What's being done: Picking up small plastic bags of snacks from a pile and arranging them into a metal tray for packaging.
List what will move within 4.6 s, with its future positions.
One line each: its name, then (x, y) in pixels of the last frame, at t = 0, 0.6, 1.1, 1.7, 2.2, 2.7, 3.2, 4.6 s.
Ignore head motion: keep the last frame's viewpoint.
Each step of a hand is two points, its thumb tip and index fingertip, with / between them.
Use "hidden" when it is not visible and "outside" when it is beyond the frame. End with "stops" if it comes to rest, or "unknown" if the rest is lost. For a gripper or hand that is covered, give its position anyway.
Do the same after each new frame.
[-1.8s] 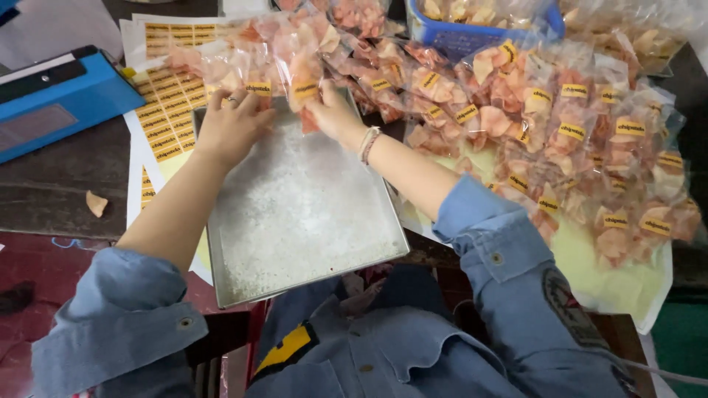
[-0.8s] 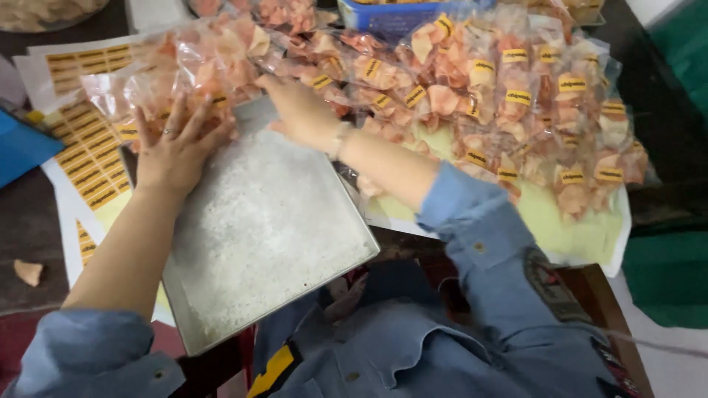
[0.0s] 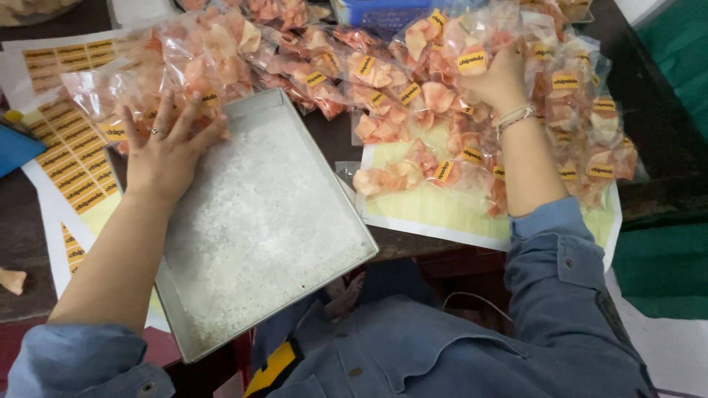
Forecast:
snack bag with yellow label: (473, 63) (269, 90) (239, 99) (246, 103) stops
snack bag with yellow label: (512, 102) (512, 102) (512, 102) (515, 87) (518, 73) (276, 102) (266, 110) (200, 99)
snack bag with yellow label: (149, 102) (149, 102) (149, 102) (149, 102) (149, 102) (149, 102) (149, 102) (122, 154)
left hand: (197, 148)/(224, 121) (201, 149)/(225, 121) (199, 153)/(239, 130) (193, 153)/(241, 126) (192, 148)/(243, 126) (204, 148)/(246, 122) (190, 151)/(231, 116) (159, 176)/(103, 138)
right hand: (452, 81)/(503, 47) (259, 105)/(256, 84) (239, 109)/(253, 89) (429, 90)/(469, 78) (503, 91)/(561, 48) (271, 118)/(282, 101) (262, 129)/(275, 96) (137, 169)/(148, 152)

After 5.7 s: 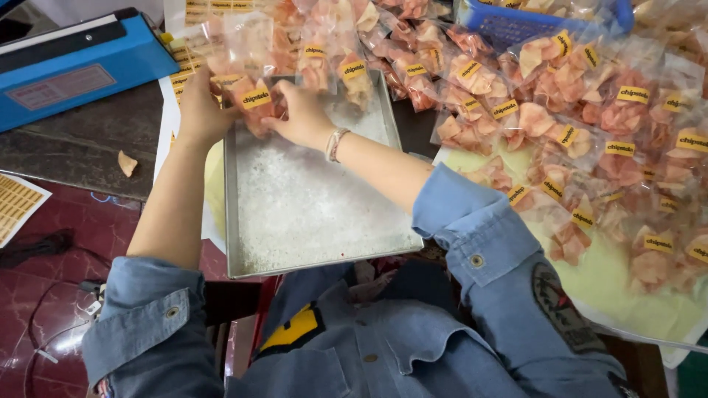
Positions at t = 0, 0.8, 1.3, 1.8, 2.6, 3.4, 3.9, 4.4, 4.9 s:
snack bag with yellow label: (256, 102) (239, 100) (239, 93) (239, 95) (236, 99) hidden hidden hidden hidden
snack bag with yellow label: (631, 101) (631, 101) (616, 78) (595, 45) (254, 123) (241, 113) stops
snack bag with yellow label: hidden hidden hidden hidden (628, 102) (628, 102) (628, 102) (600, 88) (331, 123)
left hand: (241, 111)/(227, 83) (248, 125)/(222, 104) (243, 121)/(219, 102) (244, 123)/(222, 105) (239, 129)/(216, 106) (263, 139)/(239, 113) (249, 137)/(231, 131) (250, 139)/(220, 133) (254, 141)/(226, 121)
right hand: (261, 123)/(270, 101) (288, 114)/(285, 89) (597, 79)/(598, 73) (578, 75)/(590, 59) (269, 147)/(276, 131) (326, 139)/(317, 111) (629, 106)/(640, 117) (592, 98)/(638, 81) (324, 137)/(331, 105)

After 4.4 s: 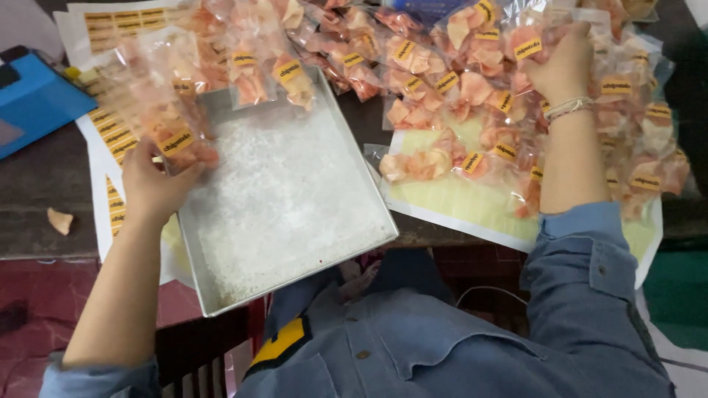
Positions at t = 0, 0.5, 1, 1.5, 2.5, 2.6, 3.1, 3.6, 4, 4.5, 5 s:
snack bag with yellow label: (529, 49) (275, 137) (202, 164) (187, 161) (189, 162) (190, 162) (190, 162) (182, 163) (185, 164) (179, 161) (180, 155)
snack bag with yellow label: (615, 92) (615, 92) (615, 92) (615, 92) hidden hidden (631, 70) (592, 33) (363, 61) (206, 141) (192, 196)
snack bag with yellow label: hidden hidden hidden hidden hidden hidden hidden hidden hidden (259, 185) (258, 209)
left hand: (197, 166)/(162, 167) (202, 167)/(167, 152) (194, 179)/(164, 148) (185, 194)/(168, 149) (206, 182)/(203, 158) (207, 182)/(204, 158) (207, 181)/(200, 165) (202, 184)/(191, 157) (207, 185)/(151, 137) (209, 184)/(161, 138) (199, 183)/(157, 140)
right hand: (523, 59)/(560, 36) (273, 151)/(272, 117) (203, 173)/(204, 150) (195, 174)/(199, 149) (597, 59)/(616, 47) (579, 87)/(617, 72) (573, 77)/(622, 43) (579, 28)/(590, 45) (359, 83)/(354, 42) (203, 186)/(227, 133) (222, 221)/(215, 172)

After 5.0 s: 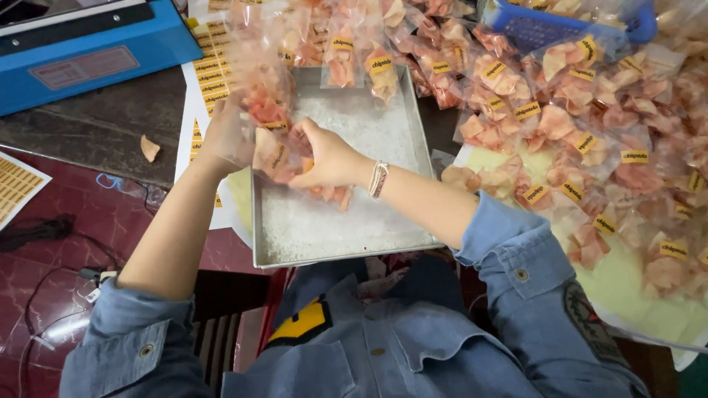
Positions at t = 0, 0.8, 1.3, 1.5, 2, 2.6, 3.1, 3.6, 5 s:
snack bag with yellow label: (274, 155) (278, 142) (279, 132) (275, 128) (271, 120) (273, 119) (267, 115) (266, 116) (263, 121)
snack bag with yellow label: (323, 184) (319, 179) (314, 176) (314, 171) (283, 147) (276, 147) stops
left hand: (274, 146)/(250, 98) (266, 145)/(246, 111) (280, 164)/(232, 75) (284, 154)/(227, 79) (264, 156)/(243, 108) (285, 165)/(256, 114) (285, 164)/(260, 104) (283, 161)/(254, 107) (281, 162)/(252, 105)
right hand: (290, 185)/(294, 139) (294, 154)/(299, 141) (288, 148)/(299, 142) (292, 139)/(311, 133) (287, 153)/(294, 136) (307, 73)/(306, 68) (269, 46)/(291, 44) (275, 44)/(273, 40) (284, 29)/(268, 11)

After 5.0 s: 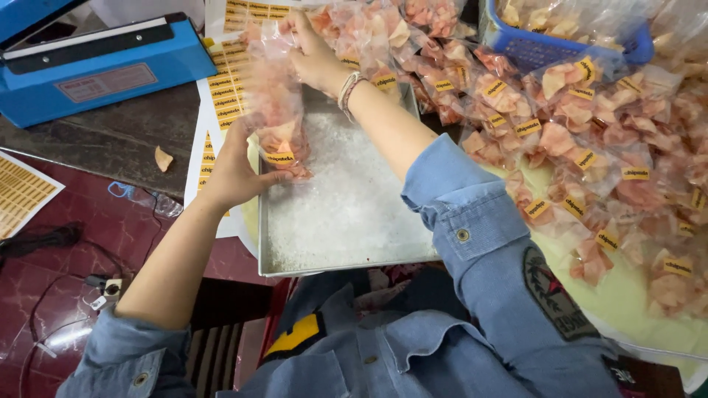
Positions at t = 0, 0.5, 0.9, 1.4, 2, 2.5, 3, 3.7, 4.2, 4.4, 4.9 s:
snack bag with yellow label: (573, 150) (573, 150) (573, 150) (575, 152) (550, 131) (397, 158) (345, 167) (280, 168) stops
left hand: (291, 174)/(265, 119) (292, 174)/(266, 122) (292, 175)/(267, 125) (297, 174)/(274, 146) (292, 173)/(267, 128) (291, 177)/(264, 123) (297, 176)/(261, 126) (272, 189)/(262, 115) (290, 190)/(267, 127) (288, 189)/(274, 125) (286, 189)/(265, 127)
right hand: (296, 50)/(282, 33) (306, 32)/outside (436, 140)/(429, 109) (579, 170)/(599, 145) (568, 107)/(580, 107) (392, 151)/(395, 149) (354, 169)/(350, 157) (289, 162)/(294, 157) (323, 123)/(327, 115) (377, 88)/(375, 74) (385, 99)/(393, 82)

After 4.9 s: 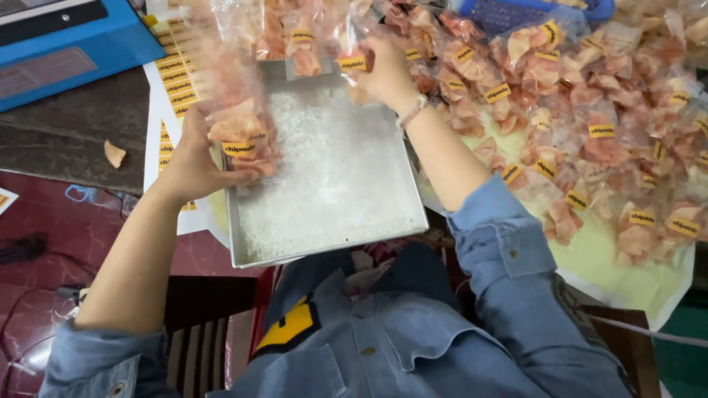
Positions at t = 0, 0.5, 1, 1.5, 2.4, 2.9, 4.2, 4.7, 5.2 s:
snack bag with yellow label: (353, 65) (254, 179) (250, 176) (246, 172) (243, 171) (245, 171) hidden hidden hidden
snack bag with yellow label: (303, 46) (303, 46) (303, 46) (303, 46) (296, 38) (345, 38) (243, 178) stops
left hand: (254, 174)/(222, 109) (260, 177)/(219, 108) (237, 168)/(208, 105) (248, 183)/(210, 139) (241, 181)/(215, 164) (244, 181)/(215, 165) (257, 199)/(208, 122) (252, 201)/(175, 108) (261, 197)/(228, 135)
right hand: (350, 72)/(357, 53) (251, 195)/(259, 165) (250, 186)/(260, 161) (254, 185)/(265, 164) (292, 50)/(319, 37) (335, 71)/(338, 56) (252, 169)/(286, 103) (234, 184)/(265, 106) (378, 169)/(368, 135)

